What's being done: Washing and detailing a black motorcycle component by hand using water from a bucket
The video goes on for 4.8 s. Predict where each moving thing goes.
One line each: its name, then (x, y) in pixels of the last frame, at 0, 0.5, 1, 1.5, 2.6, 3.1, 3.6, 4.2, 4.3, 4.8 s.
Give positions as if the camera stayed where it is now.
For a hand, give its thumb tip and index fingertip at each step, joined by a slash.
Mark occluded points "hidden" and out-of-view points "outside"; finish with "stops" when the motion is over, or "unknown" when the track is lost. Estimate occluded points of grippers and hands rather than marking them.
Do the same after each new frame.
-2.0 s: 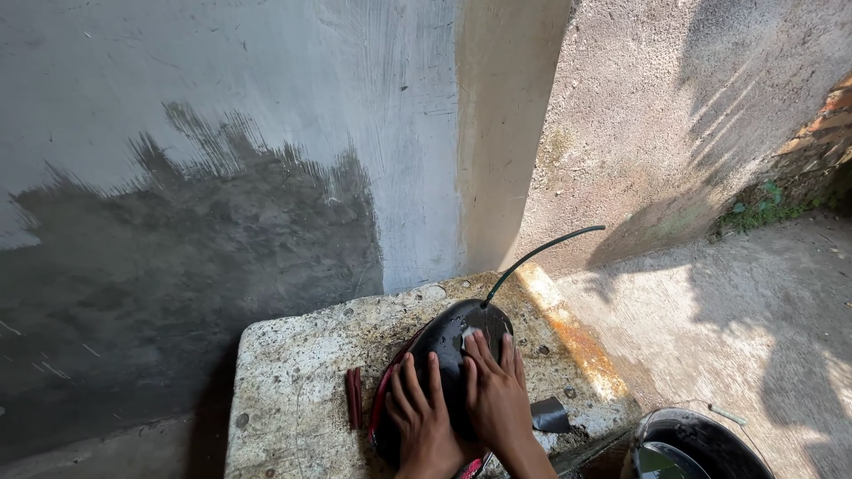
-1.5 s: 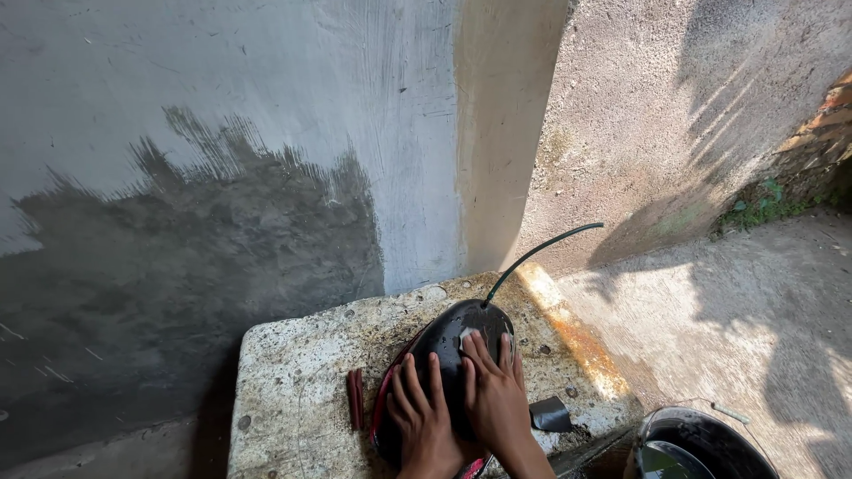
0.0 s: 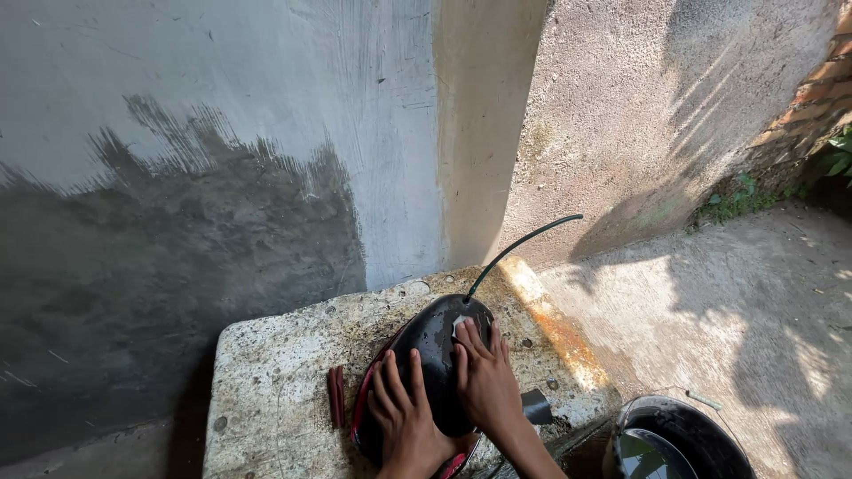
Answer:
small grey scrubbing pad: (461, 326) (468, 323) (469, 327) (473, 323) (468, 359) (465, 362) (465, 366) (478, 339) (482, 316) (483, 312)
left hand: (477, 435)/(412, 355) (479, 433)/(414, 355) (479, 432)/(415, 356) (484, 433)/(415, 355) (455, 407)/(415, 355) (454, 403)/(417, 353) (449, 406)/(417, 354) (483, 428)/(416, 351) stops
right hand: (457, 350)/(464, 328) (459, 344)/(468, 324) (462, 348)/(472, 328) (465, 342)/(473, 327) (459, 388)/(467, 363) (458, 392)/(465, 367) (455, 399)/(465, 370) (471, 362)/(481, 343) (475, 331)/(487, 316) (477, 324)/(491, 310)

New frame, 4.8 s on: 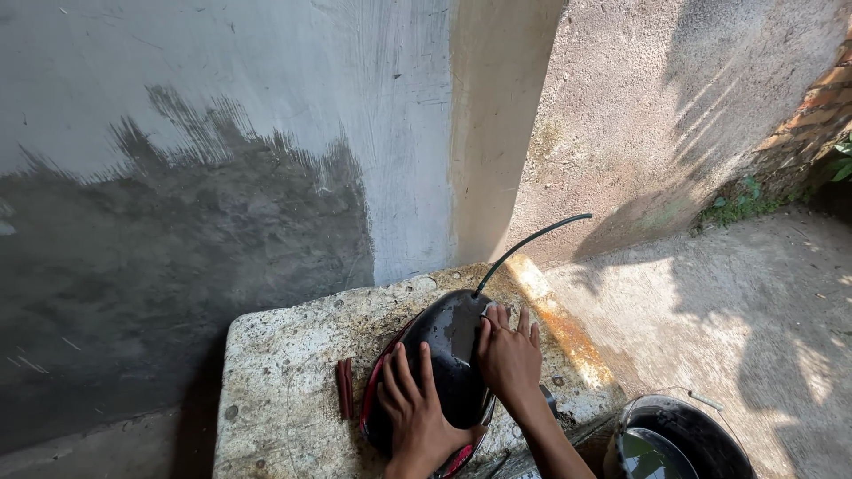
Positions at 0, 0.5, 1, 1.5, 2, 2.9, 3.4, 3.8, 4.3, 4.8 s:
small grey scrubbing pad: (489, 311) (488, 312) (486, 313) (485, 315) (490, 315) (491, 334) (492, 333) (489, 357) (498, 359) (493, 354)
right hand: (483, 323)/(497, 309) (482, 326)/(495, 311) (480, 324)/(494, 308) (479, 329)/(489, 317) (484, 333)/(493, 319) (484, 355)/(491, 342) (485, 355)/(493, 338) (483, 387)/(488, 360) (495, 386)/(498, 365) (490, 379)/(494, 354)

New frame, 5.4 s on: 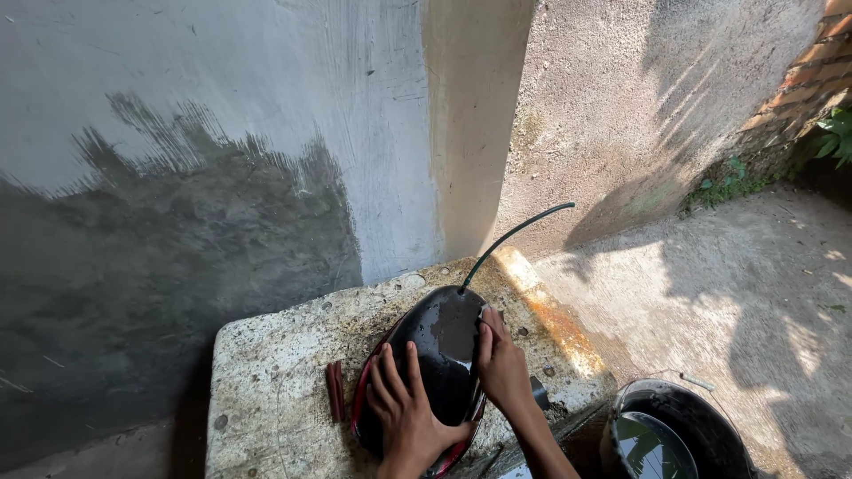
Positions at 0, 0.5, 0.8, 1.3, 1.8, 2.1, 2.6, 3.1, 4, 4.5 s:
small grey scrubbing pad: (483, 311) (482, 307) (477, 353) (485, 354) (482, 341) (488, 322) (489, 319) (487, 316) (486, 303) (489, 303)
right hand: (482, 330)/(488, 311) (481, 324)/(486, 307) (477, 383)/(479, 355) (484, 380)/(487, 354) (482, 364)/(483, 340) (486, 345)/(489, 323) (486, 345)/(490, 322) (486, 343)/(489, 319) (487, 317)/(489, 300) (490, 315)/(493, 300)

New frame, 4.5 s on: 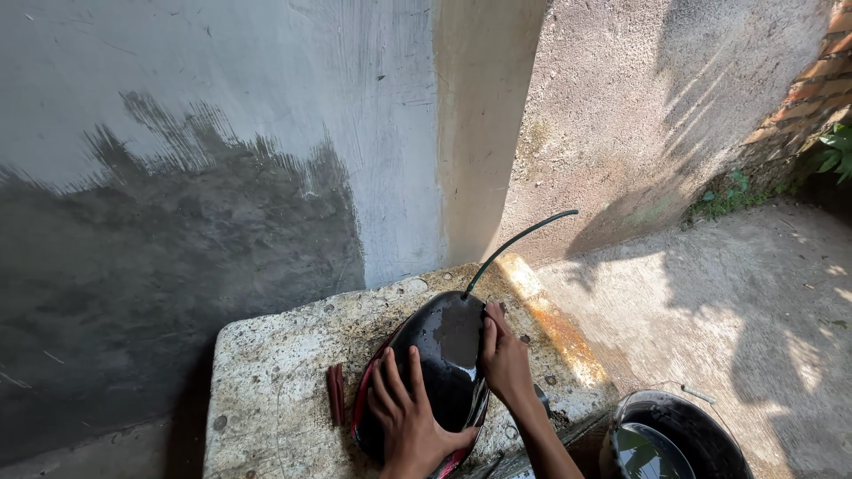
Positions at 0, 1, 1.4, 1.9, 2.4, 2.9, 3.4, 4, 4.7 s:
small grey scrubbing pad: (486, 310) (483, 306) (484, 311) (483, 309) (486, 313) (482, 313) (483, 313) (487, 334) (488, 338)
right hand: (487, 322)/(490, 307) (484, 321)/(486, 304) (486, 328)/(487, 311) (485, 324)/(486, 308) (487, 327)/(491, 312) (482, 331)/(487, 314) (484, 331)/(487, 318) (487, 358)/(489, 341) (489, 363)/(490, 342)

